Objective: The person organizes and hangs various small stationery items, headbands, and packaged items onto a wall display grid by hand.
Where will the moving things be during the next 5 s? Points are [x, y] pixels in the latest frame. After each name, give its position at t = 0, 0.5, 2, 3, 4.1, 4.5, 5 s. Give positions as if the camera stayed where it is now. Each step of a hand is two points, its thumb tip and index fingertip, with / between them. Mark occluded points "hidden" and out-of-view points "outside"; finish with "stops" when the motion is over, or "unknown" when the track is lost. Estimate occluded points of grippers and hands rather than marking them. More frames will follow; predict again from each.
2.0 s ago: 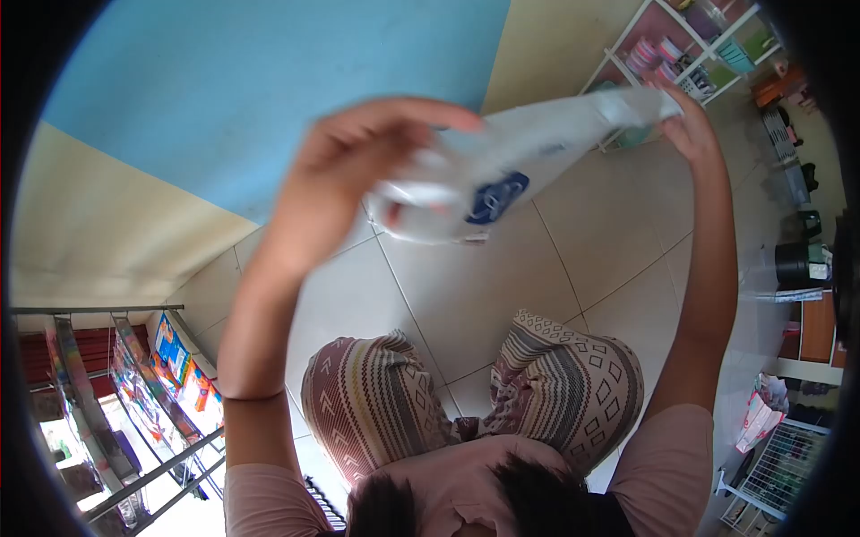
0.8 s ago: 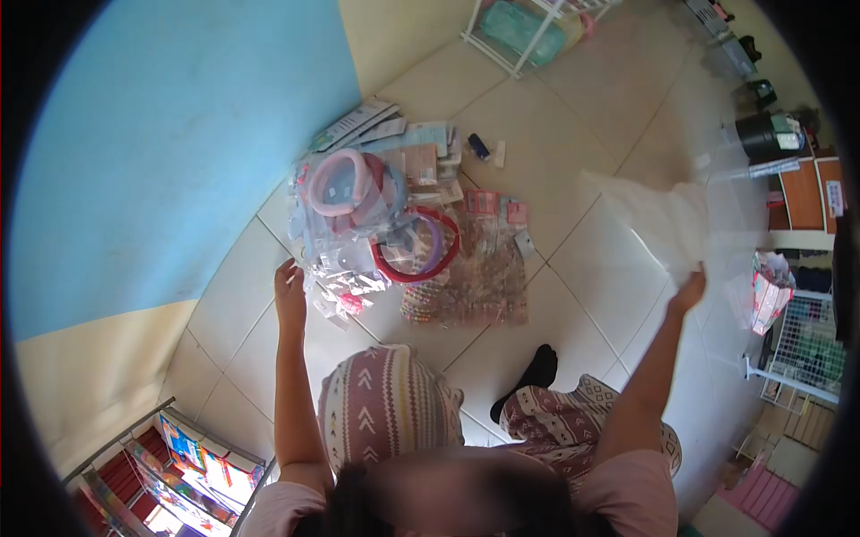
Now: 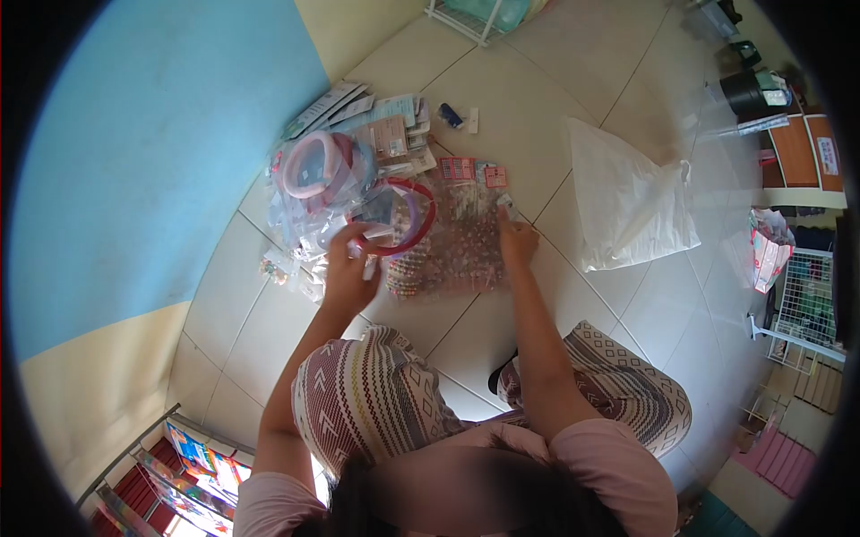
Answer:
pack of red and purple headbands: [394, 217] [346, 226] [348, 239] stops
stack of sticker sheets: [469, 231] [453, 230] [455, 247] [369, 202] [204, 332] [148, 393] hidden
left hand: [376, 261]/[383, 238] [407, 251]/[411, 233] [420, 255]/[423, 234] [393, 197]/[413, 187] [95, 435]/[98, 370] unknown
right hand: [499, 211]/[515, 226] [442, 218]/[493, 201] [458, 228]/[469, 220] [396, 238]/[397, 178] [42, 339]/[52, 329] unknown

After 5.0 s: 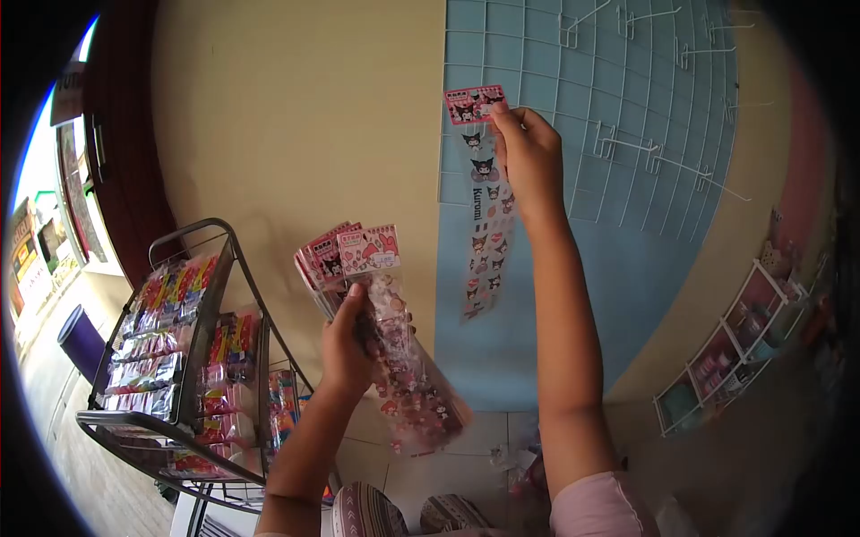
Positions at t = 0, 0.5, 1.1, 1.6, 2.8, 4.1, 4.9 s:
stack of sticker sheets: [387, 338] [387, 269] [433, 252] [397, 272] [384, 277] [374, 253] [401, 256]
black Kuromi sticker sheet: [485, 199] [489, 194] [457, 138] [457, 138] [457, 138] hidden hidden
pink My Melody sticker sheet: [392, 336] [393, 266] [442, 251] [476, 194] [471, 210] hidden hidden
black Kuromi sticker sheet: hidden hidden hidden [401, 272] [390, 277] [479, 223] hidden
pink My Melody sticker sheet: hidden hidden hidden hidden hidden [377, 253] [464, 218]
left hand: [356, 282]/[376, 279] [354, 215]/[382, 223] [423, 201]/[440, 205] [368, 217]/[407, 222] [356, 211]/[395, 216] [331, 192]/[371, 194] [379, 192]/[414, 198]
right hand: [495, 105]/[492, 133] [503, 112]/[503, 139] [455, 180]/[468, 188] [497, 95]/[495, 127] [488, 104]/[488, 131] [487, 120]/[492, 143] [488, 108]/[491, 142]

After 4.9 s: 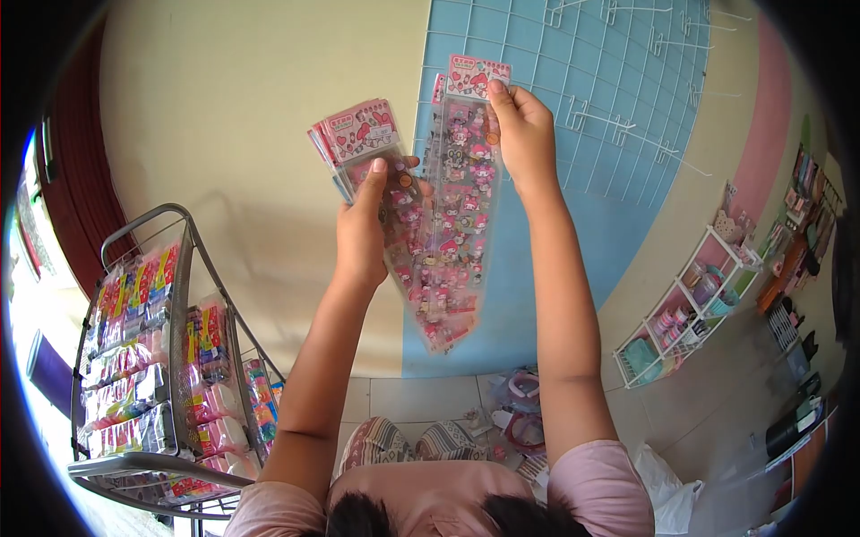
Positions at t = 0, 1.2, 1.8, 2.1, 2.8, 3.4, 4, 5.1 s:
stack of sticker sheets: [400, 226] [407, 237] [426, 233] [408, 226] [441, 225] [387, 202] [415, 205] [422, 202]
pink My Melody sticker sheet: [464, 185] [443, 176] hidden hidden hidden hidden hidden hidden
pink My Melody sticker sheet: [398, 215] [481, 176] [462, 113] hidden hidden hidden hidden hidden
pink My Melody sticker sheet: hidden [413, 237] [433, 233] [473, 183] hidden hidden hidden hidden
pink My Melody sticker sheet: hidden hidden hidden [410, 223] [448, 221] [452, 179] hidden hidden
Hello Kitty sticker sheet: hidden hidden hidden hidden [402, 134] [389, 202] [455, 184] hidden
blue-topped character sticker sheet: hidden hidden hidden hidden hidden hidden [408, 191] [450, 189]
left hand: [379, 159]/[410, 165] [375, 166]/[409, 169] [393, 155]/[432, 162] [359, 159]/[413, 163] [418, 143]/[434, 149] [348, 116]/[377, 122] [377, 125]/[412, 127] [389, 122]/[430, 132]
right hand: [493, 80]/[489, 112] [501, 71]/[491, 88] [437, 135]/[443, 147] [496, 79]/[491, 101] [456, 107]/[463, 118] [498, 78]/[507, 91] [489, 85]/[484, 103] [476, 86]/[477, 96]

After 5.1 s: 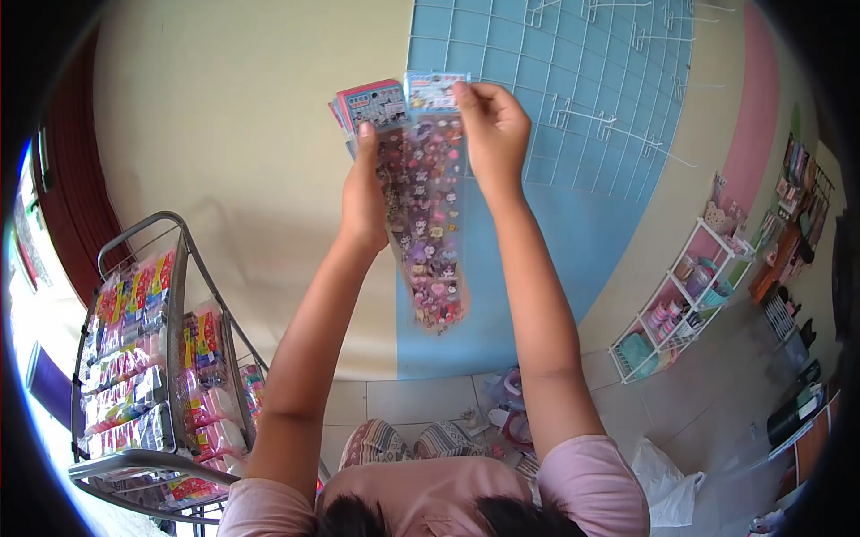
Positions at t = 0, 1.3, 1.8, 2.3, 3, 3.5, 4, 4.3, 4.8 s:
stack of sticker sheets: [407, 201] [387, 192] [414, 200] [396, 193] [402, 185] [393, 180] [417, 194] [404, 178] [412, 179]
blue-topped character sticker sheet: [392, 181] [457, 190] hidden hidden hidden hidden hidden hidden hidden
Hello Kitty sticker sheet: hidden [392, 191] [423, 202] [456, 184] hidden hidden hidden hidden hidden
black Kuromi sticker sheet: hidden hidden [371, 132] [403, 191] [453, 186] [456, 188] [467, 200] hidden hidden
Hello Kitty sticker sheet: hidden hidden hidden hidden [403, 186] [399, 180] [421, 197] [445, 184] [461, 192]
left hand: [372, 126]/[413, 134] [342, 129]/[381, 121] [394, 123]/[408, 123] [372, 120]/[392, 122] [361, 115]/[391, 113] [359, 101]/[378, 103] [402, 112]/[414, 118] [377, 105]/[413, 108] [402, 107]/[408, 110]
right hand: [455, 88]/[458, 98] [472, 87]/[471, 101] [432, 106]/[437, 118] [461, 93]/[472, 103] [472, 87]/[471, 97] [469, 85]/[469, 96] [458, 99]/[468, 105] [467, 84]/[464, 97] [472, 88]/[482, 99]

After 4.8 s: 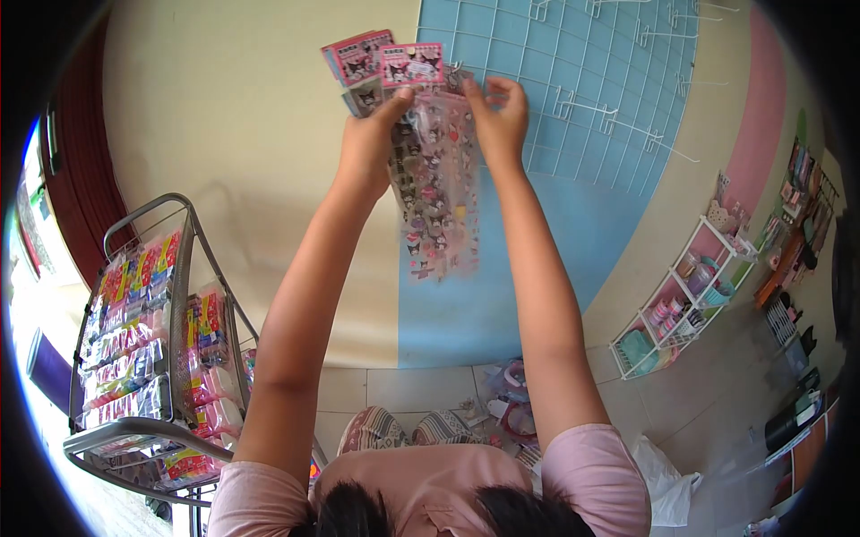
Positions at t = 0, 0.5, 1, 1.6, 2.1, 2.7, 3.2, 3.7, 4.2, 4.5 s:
stack of sticker sheets: [417, 161] [408, 154] [406, 158] [426, 174] [396, 158] [398, 160] [392, 152] [426, 169] [383, 158] [429, 170]
black Kuromi sticker sheet: [421, 161] [454, 171] hidden hidden hidden hidden hidden hidden hidden hidden
black Kuromi sticker sheet: hidden [407, 154] [461, 162] [471, 177] hidden hidden hidden hidden hidden hidden
black Kuromi sticker sheet: hidden hidden [407, 158] [431, 174] [440, 175] [460, 169] hidden hidden hidden hidden
Hello Kitty sticker sheet: hidden hidden hidden hidden [396, 154] [402, 160] [449, 163] hidden hidden hidden
Hello Kitty sticker sheet: hidden hidden hidden hidden hidden hidden [392, 152] [430, 173] [448, 164] hidden
blue-topped character sticker sheet: hidden hidden hidden hidden hidden hidden hidden hidden [387, 158] [435, 166]
left hand: [408, 92]/[414, 95] [374, 89]/[410, 95] [374, 92]/[391, 97] [419, 98]/[428, 106] [376, 91]/[401, 96] [382, 92]/[398, 96] [348, 89]/[397, 93] [420, 92]/[429, 97] [364, 90]/[381, 95] [413, 89]/[432, 95]
right hand: [477, 76]/[486, 87] [474, 82]/[476, 101] [484, 83]/[484, 98] [481, 82]/[485, 93] [464, 83]/[466, 104] [465, 88]/[479, 99] [473, 83]/[473, 104] [461, 80]/[473, 93] [464, 81]/[477, 93] [448, 80]/[454, 94]

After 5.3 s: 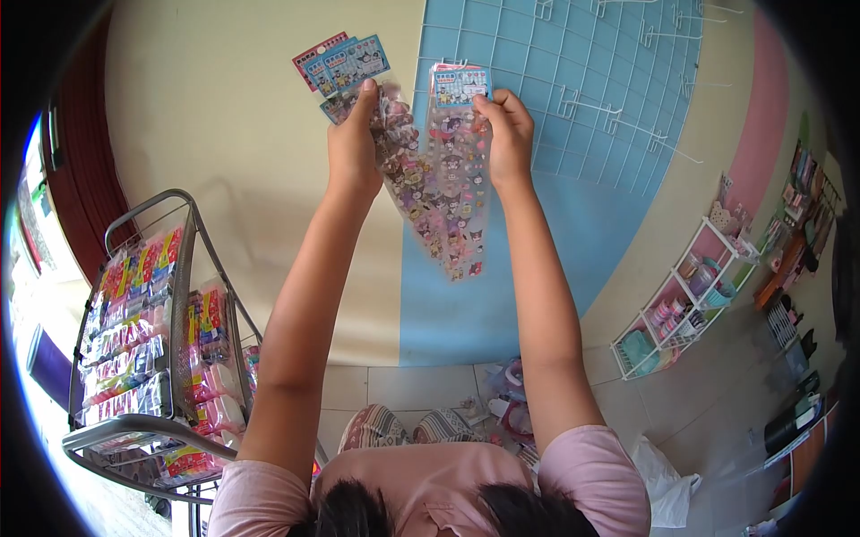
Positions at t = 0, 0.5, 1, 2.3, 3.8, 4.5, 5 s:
stack of sticker sheets: [399, 154] [410, 162] [394, 155] [404, 159] [448, 171] [453, 148] [426, 148]
blue-topped character sticker sheet: [399, 154] [412, 162] [450, 163] hidden hidden hidden hidden
blue-topped character sticker sheet: hidden hidden [395, 155] [454, 174] hidden hidden hidden
left hand: [371, 85]/[385, 91] [390, 87]/[404, 96] [355, 89]/[400, 97] [386, 92]/[402, 97] [460, 68]/[465, 87] [446, 123]/[431, 99] [430, 286]/[420, 257]
right hand: [479, 97]/[481, 111] [469, 89]/[484, 102] [477, 81]/[479, 100] [472, 93]/[475, 109] [485, 82]/[480, 97] [461, 103]/[468, 88] [466, 336]/[475, 325]

